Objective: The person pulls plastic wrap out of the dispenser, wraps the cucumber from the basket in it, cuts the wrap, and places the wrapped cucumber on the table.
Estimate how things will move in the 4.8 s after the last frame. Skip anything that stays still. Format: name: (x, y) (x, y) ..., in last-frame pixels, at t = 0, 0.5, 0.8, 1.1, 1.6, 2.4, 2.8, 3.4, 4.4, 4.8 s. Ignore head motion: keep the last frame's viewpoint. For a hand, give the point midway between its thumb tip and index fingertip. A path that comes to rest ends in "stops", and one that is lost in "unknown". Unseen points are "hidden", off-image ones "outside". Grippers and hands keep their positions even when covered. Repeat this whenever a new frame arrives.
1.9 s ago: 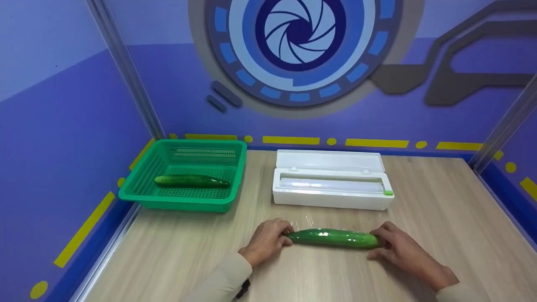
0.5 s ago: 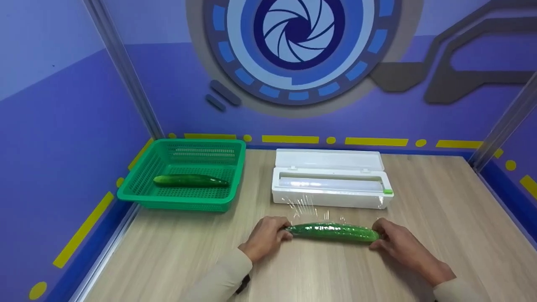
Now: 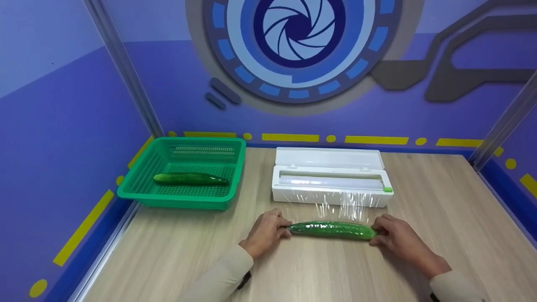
green cucumber: (332, 230) (332, 232) (333, 232) (334, 232) (337, 232) (338, 231) (339, 231) (339, 230) stops
clear plastic wrap sheet: (332, 210) (332, 212) (333, 213) (334, 212) (335, 211) (337, 210) (338, 210) (338, 210) (345, 211) (341, 212)
left hand: (296, 231) (296, 234) (299, 231) (301, 234) (301, 233) (300, 233) (300, 233) (301, 235) (346, 195) (363, 188)
right hand: (372, 239) (373, 239) (374, 239) (375, 240) (382, 225) (386, 190) stops

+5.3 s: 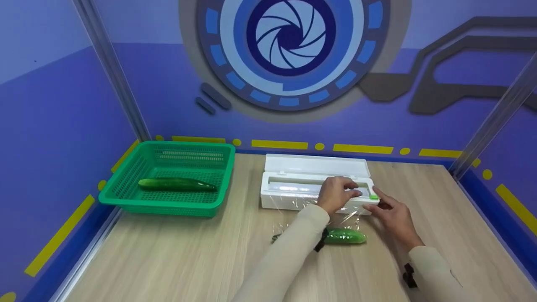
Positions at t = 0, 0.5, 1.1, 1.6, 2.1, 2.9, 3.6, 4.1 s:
green slide cutter tab: (374, 197) (374, 197) (374, 197) (374, 197) (374, 198) (365, 198) (360, 198) (351, 197)
left hand: (362, 193) (367, 194) (371, 196) (372, 196) (372, 199) (366, 199) (361, 199) (353, 198)

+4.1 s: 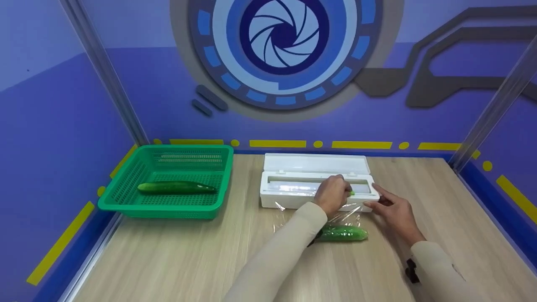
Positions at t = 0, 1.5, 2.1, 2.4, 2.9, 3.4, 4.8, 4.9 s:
green slide cutter tab: (351, 194) (339, 193) (327, 193) (326, 193) (324, 192) stops
left hand: (352, 195) (340, 195) (329, 194) (328, 194) (326, 193) stops

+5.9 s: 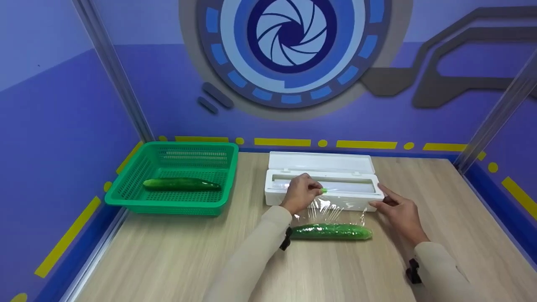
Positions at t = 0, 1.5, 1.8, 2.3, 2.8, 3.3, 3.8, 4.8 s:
green slide cutter tab: (323, 190) (295, 188) (290, 188) (275, 188) (271, 187) stops
left hand: (325, 193) (297, 191) (292, 190) (277, 190) (272, 190) (271, 190) (270, 190) (287, 203)

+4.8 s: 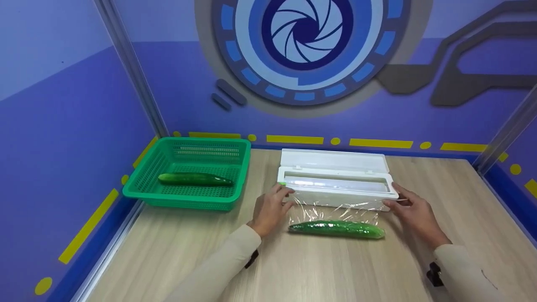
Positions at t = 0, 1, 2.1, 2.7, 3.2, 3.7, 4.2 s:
clear plastic wrap sheet: (336, 210) (336, 209) (336, 209) (338, 209) (339, 214) (340, 219) (341, 224)
left hand: (298, 201) (294, 192) (294, 193) (295, 198) (297, 203) (298, 212) (299, 221)
right hand: (391, 194) (389, 200) (387, 201) (391, 205) (393, 209) (395, 215) (397, 222)

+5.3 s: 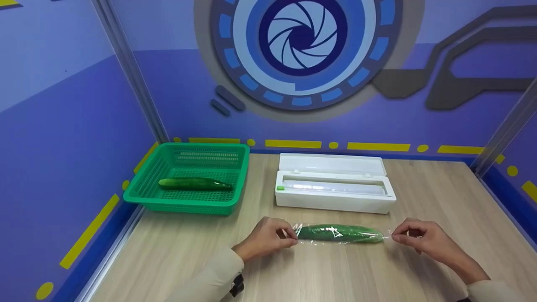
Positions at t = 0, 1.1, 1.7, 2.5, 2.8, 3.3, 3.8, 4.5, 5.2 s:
left hand: (299, 244) (297, 248) (298, 231) (299, 230) (299, 229) (297, 227) (298, 226) (298, 232) (298, 233)
right hand: (396, 239) (387, 251) (383, 236) (373, 238) stops

